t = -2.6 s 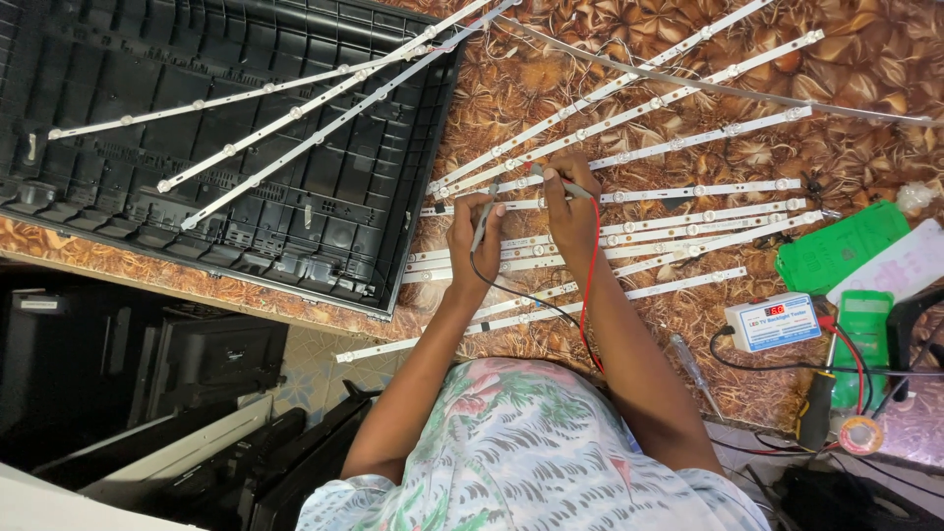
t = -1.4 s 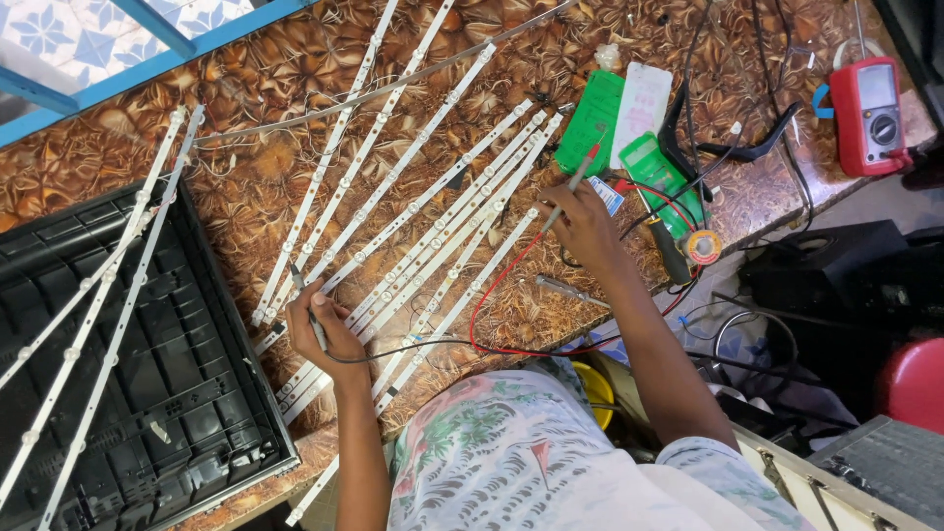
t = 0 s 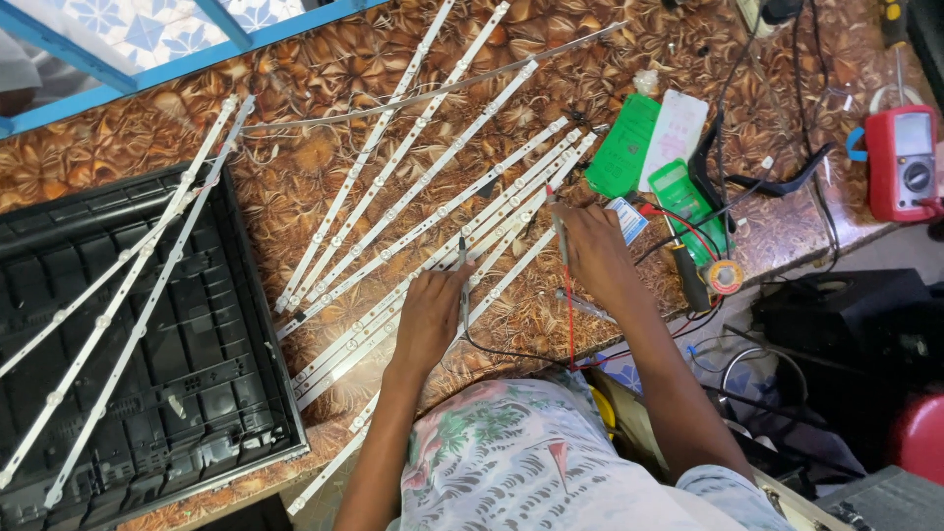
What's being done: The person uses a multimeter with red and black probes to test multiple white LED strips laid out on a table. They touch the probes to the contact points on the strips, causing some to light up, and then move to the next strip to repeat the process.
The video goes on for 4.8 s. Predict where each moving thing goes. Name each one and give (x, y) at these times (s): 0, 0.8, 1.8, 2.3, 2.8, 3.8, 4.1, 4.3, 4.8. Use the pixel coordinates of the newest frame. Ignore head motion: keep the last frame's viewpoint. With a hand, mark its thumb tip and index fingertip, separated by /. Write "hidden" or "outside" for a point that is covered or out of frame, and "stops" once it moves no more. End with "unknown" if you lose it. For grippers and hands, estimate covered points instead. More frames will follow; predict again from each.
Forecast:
red test probe: (561, 233) (541, 242) stops
black test probe: (463, 283) (482, 289) stops
white LED strip with grey back: (81, 299) (81, 299) (81, 299) (81, 299) (81, 299) (181, 324) (311, 316) (395, 320) (446, 290)
white LED strip: (115, 302) (115, 302) (115, 302) (115, 302) (115, 302) (152, 335) (222, 396) (309, 384) (342, 359)
white LED strip: (152, 305) (152, 305) (152, 305) (152, 305) (152, 305) (164, 321) (247, 389) (329, 371) (398, 327)
left hand: (460, 292)/(472, 267) (331, 316)/(333, 304) (304, 339)/(273, 317) (295, 327)/(284, 303) (300, 312)/(292, 284) (193, 288)/(172, 311) (287, 338)/(274, 355) (347, 363)/(349, 361) (389, 347)/(403, 304)
right hand: (566, 233)/(551, 209) (581, 233)/(571, 226) (567, 237)/(549, 233) (565, 236)/(549, 233) (567, 237)/(549, 235) (527, 273)/(508, 268) (463, 291)/(452, 278) (462, 296)/(434, 262) (481, 277)/(467, 299)

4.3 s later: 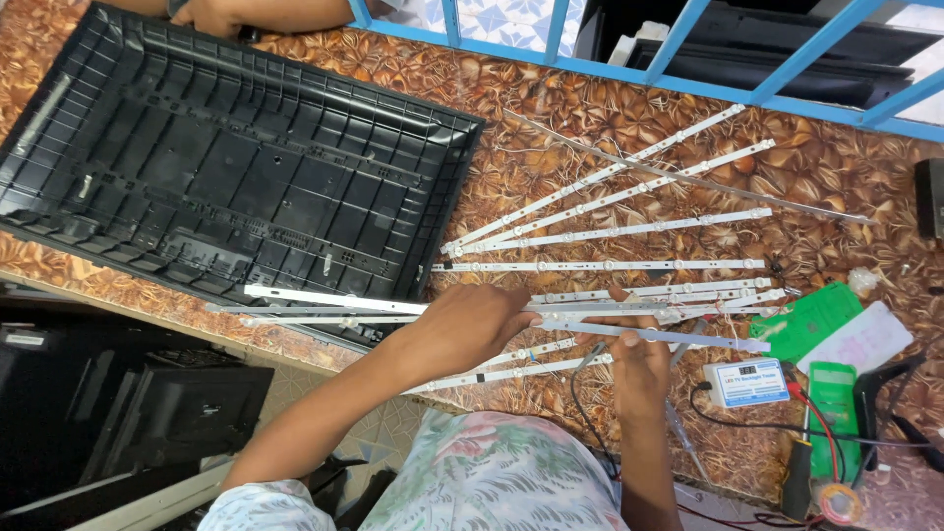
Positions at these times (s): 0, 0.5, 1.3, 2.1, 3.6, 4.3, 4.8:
white LED strip with grey back: (516, 319) (567, 325) (649, 318) (621, 323) (617, 315) (625, 327) (619, 328)
white LED strip: (494, 311) (495, 316) (552, 321) (593, 330) (507, 351) (503, 348) (491, 351)
white LED strip: (509, 313) (553, 323) (651, 312) (605, 308) stops
left hand: (531, 316)/(518, 317) (544, 331)/(580, 307) (522, 321)/(530, 311) (521, 325)/(525, 308) (559, 338)/(546, 343) (565, 340)/(553, 348) (555, 343)/(545, 350)
right hand: (630, 333)/(612, 294) (634, 333)/(609, 342) (720, 325)/(721, 327) (777, 337)/(785, 350) (700, 330)/(697, 330) (684, 327)/(676, 321) (709, 326)/(685, 339)

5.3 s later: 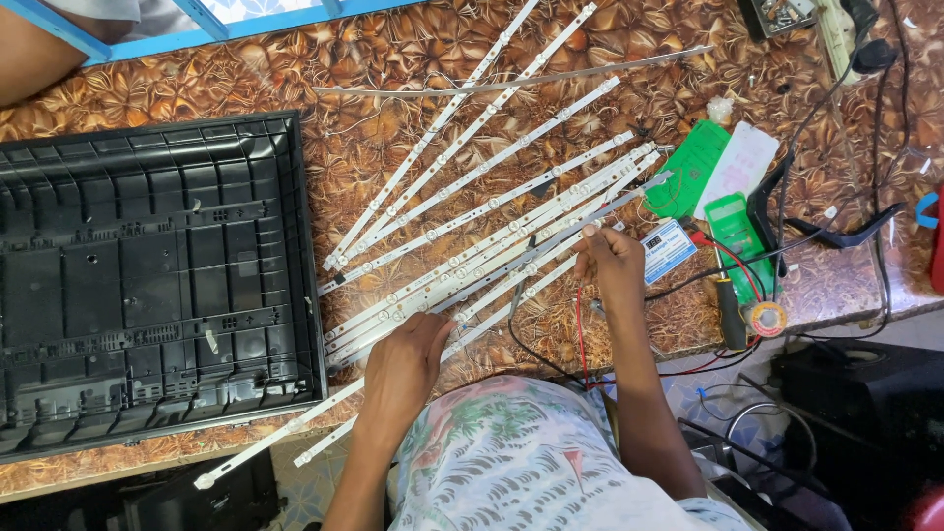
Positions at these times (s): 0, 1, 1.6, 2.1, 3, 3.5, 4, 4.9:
white LED strip with grey back: (509, 270) (505, 263) (505, 263) (505, 263) (505, 263) (504, 263) (507, 277) (509, 289)
white LED strip: (406, 357) (406, 346) (414, 337) (419, 340) (424, 340) (453, 350) (446, 347) (445, 353)
left hand: (454, 325)/(448, 333) (439, 315)/(440, 325) (442, 313)/(442, 326) (444, 320)/(446, 328) (448, 327)/(441, 330) (492, 351)/(491, 353) (472, 340)/(478, 312) (439, 331)/(449, 314)
right hand: (590, 229)/(574, 250) (561, 282)/(571, 291) (581, 252)/(572, 243) (673, 180)/(659, 169) (709, 174)/(716, 157) (641, 180)/(638, 188) (713, 174)/(699, 177) (705, 178)/(690, 159)

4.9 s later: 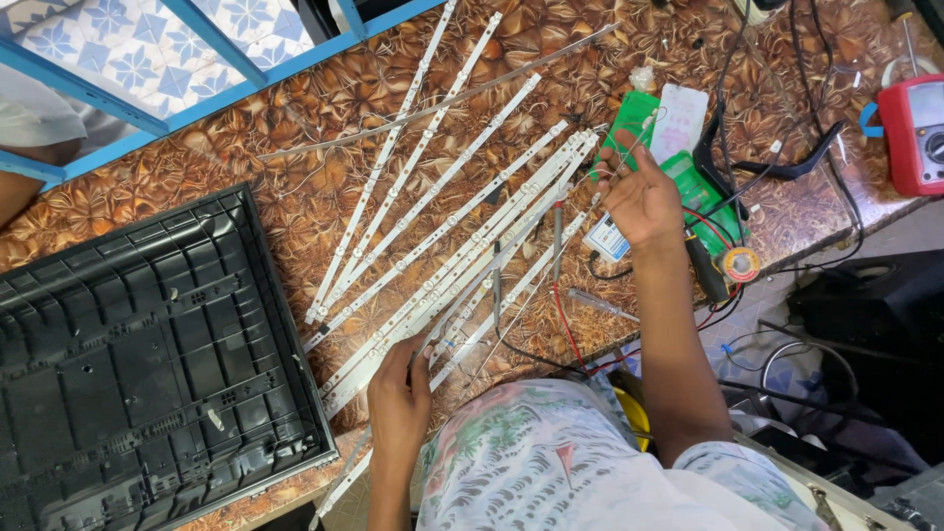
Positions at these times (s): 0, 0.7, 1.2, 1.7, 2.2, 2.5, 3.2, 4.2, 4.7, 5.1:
red test probe: (558, 243) (558, 243) (558, 243) (558, 243) (558, 243) (558, 233) (590, 270) (558, 281) (540, 291) (522, 288)
black test probe: (496, 282) (496, 282) (496, 282) (496, 282) (496, 282) (496, 282) (496, 282) (496, 282) (516, 304) (518, 322)
white LED strip with grey back: (479, 299) (514, 295) (503, 299) (503, 294) (503, 294) (503, 294) (504, 290) (505, 289) (488, 279) (492, 275)
white LED strip: (428, 376) (433, 333) (456, 335) (447, 337) (450, 332) (452, 333) (439, 338) stops
left hand: (417, 357)/(425, 338) (421, 350)/(427, 338) (447, 355)/(458, 374) (440, 335)/(438, 366) (447, 333)/(437, 333) (455, 341)/(445, 332) (472, 346)/(475, 336) (513, 348)/(530, 342) (507, 341)/(518, 335) (512, 312)/(511, 290)
right hand: (637, 148)/(620, 134) (583, 185)/(582, 165) (576, 193)/(578, 166) (595, 200)/(599, 175) (586, 244)/(579, 223) (551, 254)/(555, 219) (600, 271)/(577, 268) (551, 298)/(530, 282) (524, 308)/(510, 308) (497, 307)/(496, 299)

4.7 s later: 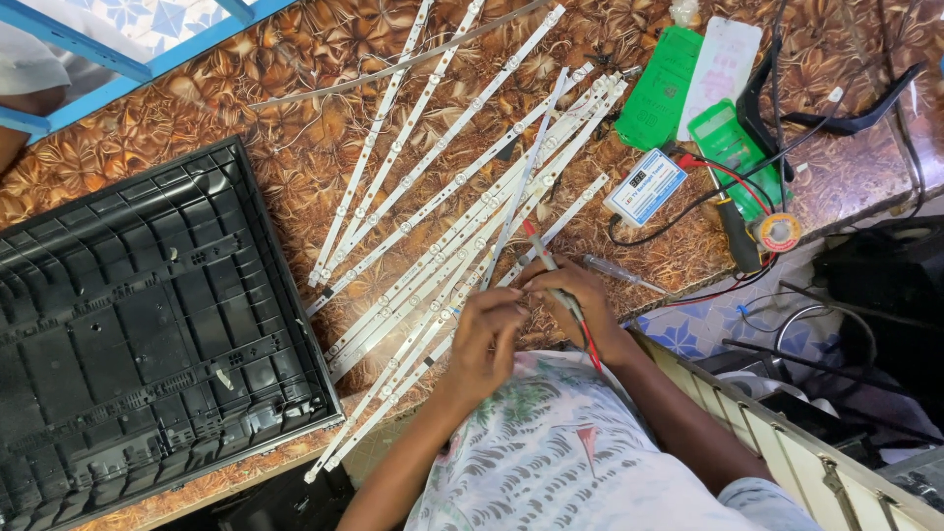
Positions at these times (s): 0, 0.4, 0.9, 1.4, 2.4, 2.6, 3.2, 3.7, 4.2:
red test probe: (553, 270) (533, 268) (534, 209) (563, 168) (553, 182) (564, 172) (569, 210) (561, 222) (559, 218)
black test probe: (527, 274) (529, 295) (475, 301) (493, 300) (493, 282) (495, 278) (492, 239) (500, 249) (495, 243)
white LED strip with grey back: (497, 251) (501, 246) (499, 246) (497, 245) (495, 237) (500, 233) (498, 222) stops
left hand: (516, 317)/(527, 312) (522, 286)/(522, 263) (492, 278)/(486, 272) (514, 276)/(517, 265) (508, 260)/(517, 242) (512, 260)/(518, 223) (503, 219)/(504, 197) (515, 226)/(513, 207) (510, 217)/(508, 198)
right hand: (535, 283)/(520, 282) (505, 284)/(505, 274) (537, 228)/(511, 209) (551, 183)/(537, 158) (535, 188)/(534, 183) (540, 180)/(539, 164) (554, 196)/(562, 171) (542, 206)/(543, 202) (543, 201)/(540, 199)

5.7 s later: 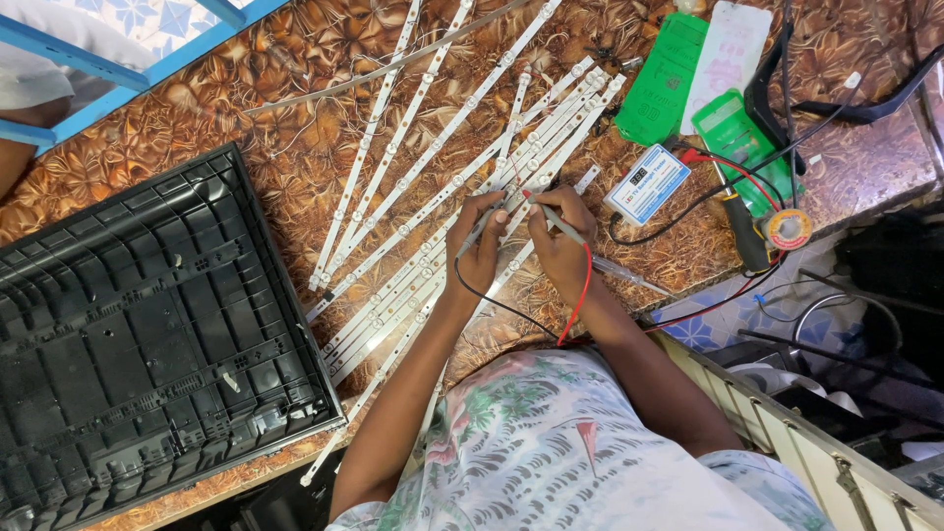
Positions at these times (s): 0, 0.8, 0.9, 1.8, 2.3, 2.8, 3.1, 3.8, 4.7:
red test probe: (558, 220) (558, 220) (558, 220) (558, 222) (557, 222) (556, 222) (557, 222) (640, 168) (692, 155)
right hand: (538, 203)/(536, 199) (538, 201)/(538, 200) (540, 203)/(537, 201) (540, 204)/(538, 203) (540, 205)/(539, 202) (542, 203)/(540, 203) (541, 204)/(540, 201) (622, 158)/(609, 139) (685, 151)/(665, 117)

